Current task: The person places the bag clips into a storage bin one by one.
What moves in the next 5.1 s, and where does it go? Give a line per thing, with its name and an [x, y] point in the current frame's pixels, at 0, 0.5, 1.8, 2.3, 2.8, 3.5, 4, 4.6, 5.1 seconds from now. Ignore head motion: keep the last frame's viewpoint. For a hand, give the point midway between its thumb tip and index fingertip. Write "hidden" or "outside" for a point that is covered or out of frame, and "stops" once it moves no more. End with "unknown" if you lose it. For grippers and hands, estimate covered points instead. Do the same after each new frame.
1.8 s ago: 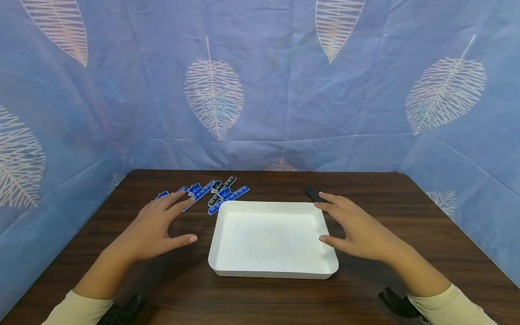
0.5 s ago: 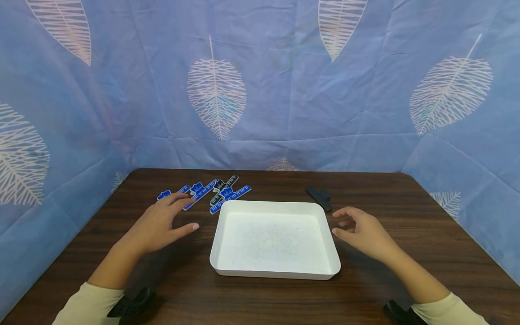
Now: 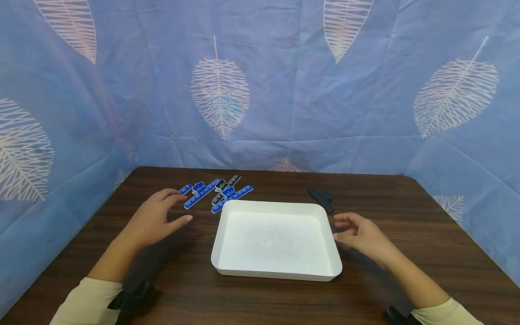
left hand: [194, 208] [185, 205] [170, 202] [171, 200] [174, 197] [177, 196] [178, 198] stops

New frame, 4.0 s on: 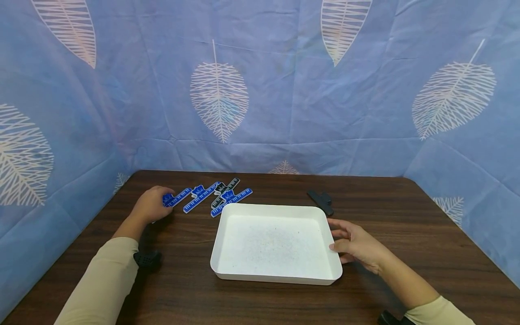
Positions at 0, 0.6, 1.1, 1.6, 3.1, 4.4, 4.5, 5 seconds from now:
blue piano-key bag clip: [170, 202] [171, 202] [171, 204] [170, 204] [166, 205] [204, 209] [206, 209] [214, 213]
left hand: [178, 201] [179, 201] [181, 203] [179, 205] [176, 205] [212, 209] [215, 209] [225, 212]

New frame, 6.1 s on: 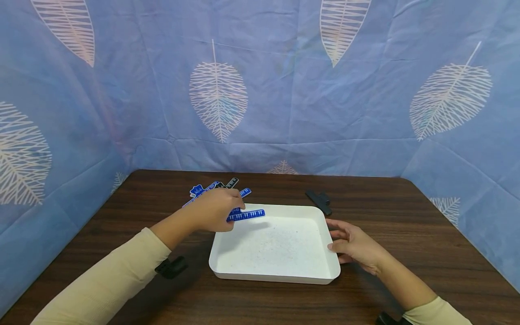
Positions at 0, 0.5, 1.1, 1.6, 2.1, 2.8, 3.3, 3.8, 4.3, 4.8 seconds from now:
blue piano-key bag clip: [235, 216] [246, 219] [254, 224] [262, 228] stops
left hand: [245, 217] [256, 221] [264, 227] [271, 231] [275, 232] [278, 230] [275, 226] [267, 218] [253, 209] [239, 204]

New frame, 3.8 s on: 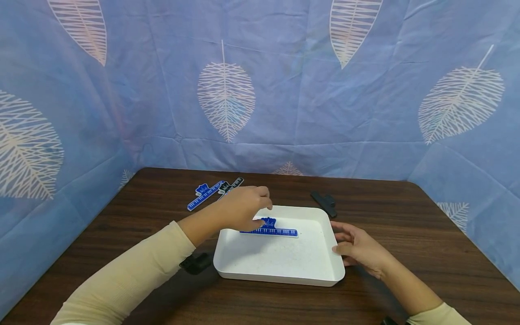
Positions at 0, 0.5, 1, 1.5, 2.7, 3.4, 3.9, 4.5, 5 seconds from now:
left hand: [272, 218] [259, 209] [245, 204] [232, 198] [221, 194] [217, 192] stops

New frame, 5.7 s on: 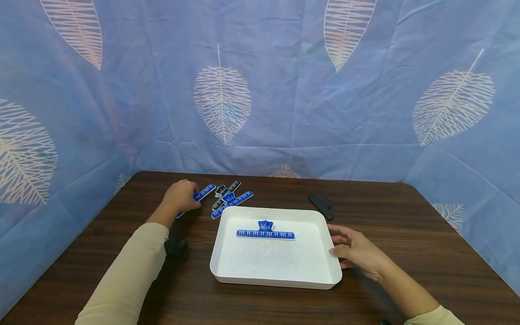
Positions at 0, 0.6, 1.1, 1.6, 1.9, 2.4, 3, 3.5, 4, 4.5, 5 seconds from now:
blue piano-key bag clip: [197, 197] [197, 197] [199, 199] [206, 199] [210, 199] [218, 200] [227, 199] [239, 203] [251, 210] [259, 219] [267, 233]
left hand: [204, 198] [204, 198] [207, 201] [214, 201] [218, 201] [227, 201] [235, 200] [246, 204] [258, 212] [268, 221] [276, 235]

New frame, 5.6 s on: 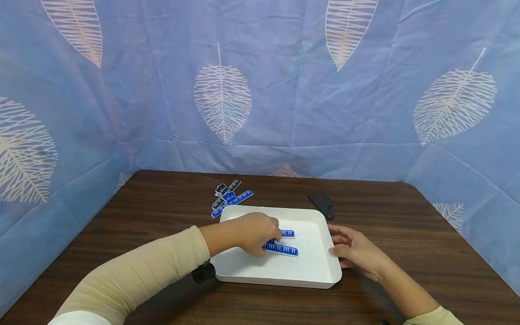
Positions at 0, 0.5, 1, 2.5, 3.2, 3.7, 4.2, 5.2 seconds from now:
left hand: [279, 249] [280, 247] [281, 240] [254, 210] [235, 200] [231, 199] stops

